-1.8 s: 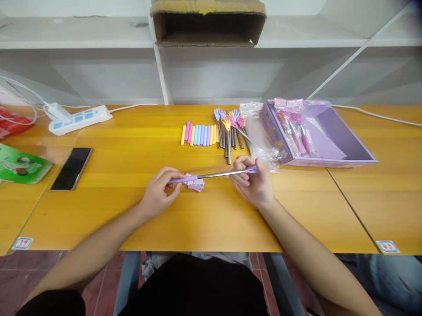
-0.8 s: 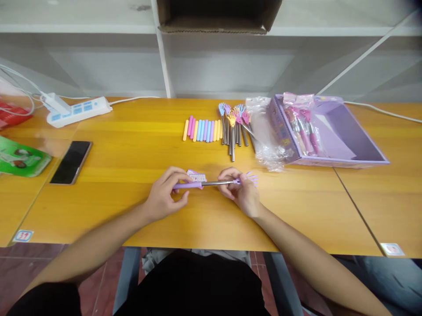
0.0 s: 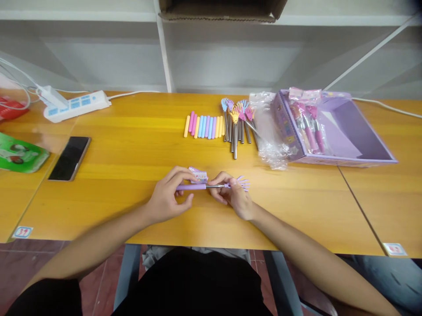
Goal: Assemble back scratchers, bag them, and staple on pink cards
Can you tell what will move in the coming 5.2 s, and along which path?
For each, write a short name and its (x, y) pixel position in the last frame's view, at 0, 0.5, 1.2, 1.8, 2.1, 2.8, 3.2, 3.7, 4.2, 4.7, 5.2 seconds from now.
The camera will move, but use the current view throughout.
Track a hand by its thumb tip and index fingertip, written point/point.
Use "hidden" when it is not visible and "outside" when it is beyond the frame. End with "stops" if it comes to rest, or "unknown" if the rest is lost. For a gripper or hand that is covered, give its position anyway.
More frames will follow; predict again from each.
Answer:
purple telescopic back scratcher: (212, 186) (212, 188) (208, 181) (207, 177) (208, 180) (210, 188) (222, 177) (224, 185) (230, 193) (225, 197) (206, 217)
left hand: (190, 195)/(197, 182) (193, 197)/(199, 184) (186, 187)/(192, 183) (183, 185)/(192, 176) (187, 187)/(192, 178) (196, 196)/(204, 187) (162, 190)/(164, 178) (143, 191)/(145, 184) (137, 195)/(151, 186) (139, 202)/(153, 194) (180, 221)/(197, 214)
right hand: (232, 178)/(211, 187) (230, 180)/(208, 188) (218, 183)/(208, 179) (223, 175)/(213, 170) (225, 178)/(217, 171) (224, 187)/(226, 189) (293, 178)/(283, 172) (306, 187)/(300, 178) (313, 196)/(306, 191) (305, 201)/(296, 194) (225, 220)/(222, 219)

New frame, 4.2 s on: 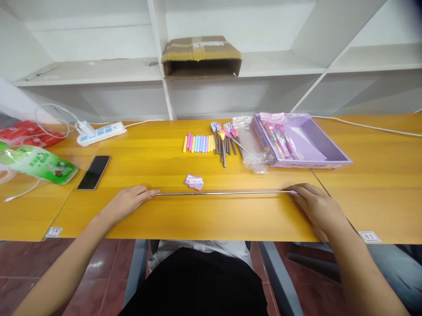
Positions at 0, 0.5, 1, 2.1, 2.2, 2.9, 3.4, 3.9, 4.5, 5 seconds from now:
purple telescopic back scratcher: (223, 193) (219, 197) (204, 214) (204, 212) (205, 213) (227, 201) (227, 201) (223, 206) (208, 213) (207, 217)
left hand: (148, 197)/(159, 191) (150, 202)/(161, 197) (183, 219)/(197, 213) (187, 214)/(201, 208) (183, 214)/(199, 209) (153, 200)/(158, 195) (152, 200)/(160, 194) (161, 209)/(172, 204) (181, 216)/(193, 210) (196, 219)/(205, 213)
right hand: (292, 194)/(287, 190) (285, 198)/(278, 193) (220, 215)/(217, 215) (217, 213)/(211, 208) (222, 215)/(216, 208) (301, 204)/(293, 201) (309, 205)/(301, 196) (288, 206)/(277, 197) (243, 213)/(229, 206) (224, 216)/(215, 210)

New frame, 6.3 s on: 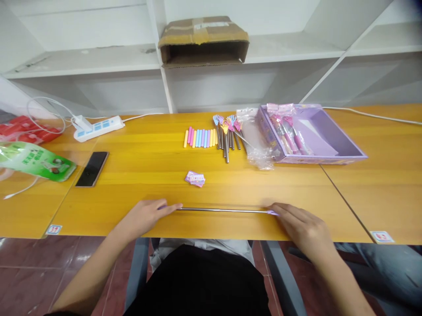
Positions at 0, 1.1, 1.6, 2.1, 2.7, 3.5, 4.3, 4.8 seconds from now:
purple telescopic back scratcher: (222, 210) (236, 210) (234, 210) (218, 213) (207, 200) (176, 153) (189, 159) (197, 162)
clear plastic bag: hidden hidden hidden hidden hidden (252, 139) (168, 162) (186, 159)
left hand: (156, 209)/(180, 203) (148, 213)/(162, 205) (150, 216)/(165, 208) (185, 221)/(198, 211) (196, 205)/(202, 196) (177, 163)/(178, 156) (194, 174)/(194, 171) (196, 179)/(196, 183)
right hand: (280, 214)/(268, 206) (322, 212)/(316, 205) (312, 208)/(309, 203) (257, 211)/(241, 206) (225, 202)/(219, 191) (255, 147)/(269, 143) (198, 178)/(194, 175) (200, 171)/(199, 170)

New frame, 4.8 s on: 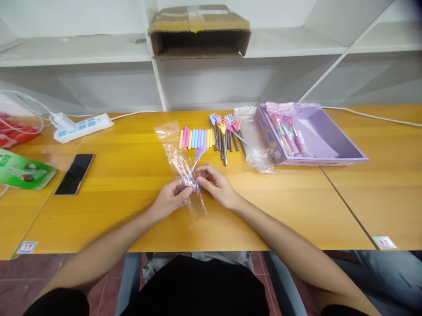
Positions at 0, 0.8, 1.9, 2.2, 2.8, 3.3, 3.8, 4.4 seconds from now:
purple telescopic back scratcher: (194, 168) (207, 180) (191, 185) (180, 170) (177, 172) (173, 168) (174, 169) (179, 171)
clear plastic bag: (181, 164) (138, 153) (157, 157) (138, 152) (166, 164) (167, 161) (169, 160) (173, 162)
left hand: (193, 188)/(192, 190) (158, 158)/(160, 163) (183, 176)/(177, 171) (156, 156)/(154, 157) (188, 182)/(186, 179) (189, 184)/(184, 178) (193, 188)/(190, 181) (198, 199)/(195, 185)
right hand: (197, 178)/(196, 176) (208, 183)/(207, 192) (199, 191)/(193, 175) (208, 185)/(197, 176) (199, 200)/(194, 181) (201, 219)/(193, 180) (201, 200)/(200, 199) (200, 193)/(203, 194)

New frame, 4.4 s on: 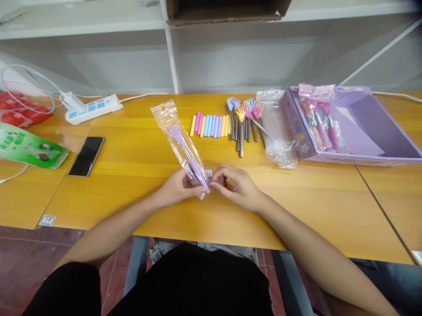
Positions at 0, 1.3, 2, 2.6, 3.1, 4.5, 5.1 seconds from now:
purple telescopic back scratcher: (189, 159) (195, 163) (193, 221) (198, 238) stops
clear plastic bag: (183, 149) (190, 148) (193, 224) (199, 233) (198, 231) (201, 232) (201, 232)
pink header card: hidden hidden (206, 175) (210, 167) (208, 178) (207, 183) (209, 183)
left hand: (209, 191)/(206, 175) (205, 194)/(209, 187) (200, 171)/(198, 178) (208, 185)/(201, 190) (204, 180)/(204, 186) (208, 197)/(211, 186) (206, 196)/(210, 181)
right hand: (211, 184)/(215, 185) (207, 191)/(212, 195) (210, 173)/(212, 172) (212, 168)/(219, 171) (215, 183)/(218, 183) (215, 186)/(207, 178) (216, 187)/(205, 177)

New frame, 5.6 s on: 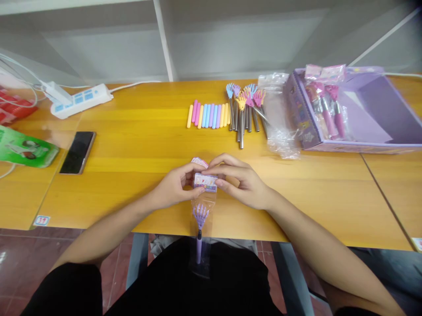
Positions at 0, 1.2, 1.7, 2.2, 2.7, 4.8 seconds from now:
left hand: (207, 191)/(208, 175) (206, 191)/(209, 183) (206, 194)/(207, 174) (207, 200)/(207, 192) (208, 197)/(205, 195) (191, 166)/(195, 154)
right hand: (215, 182)/(202, 175) (220, 172)/(213, 180) (224, 169)/(212, 161) (215, 179)/(216, 189) (207, 192)/(217, 194) unknown

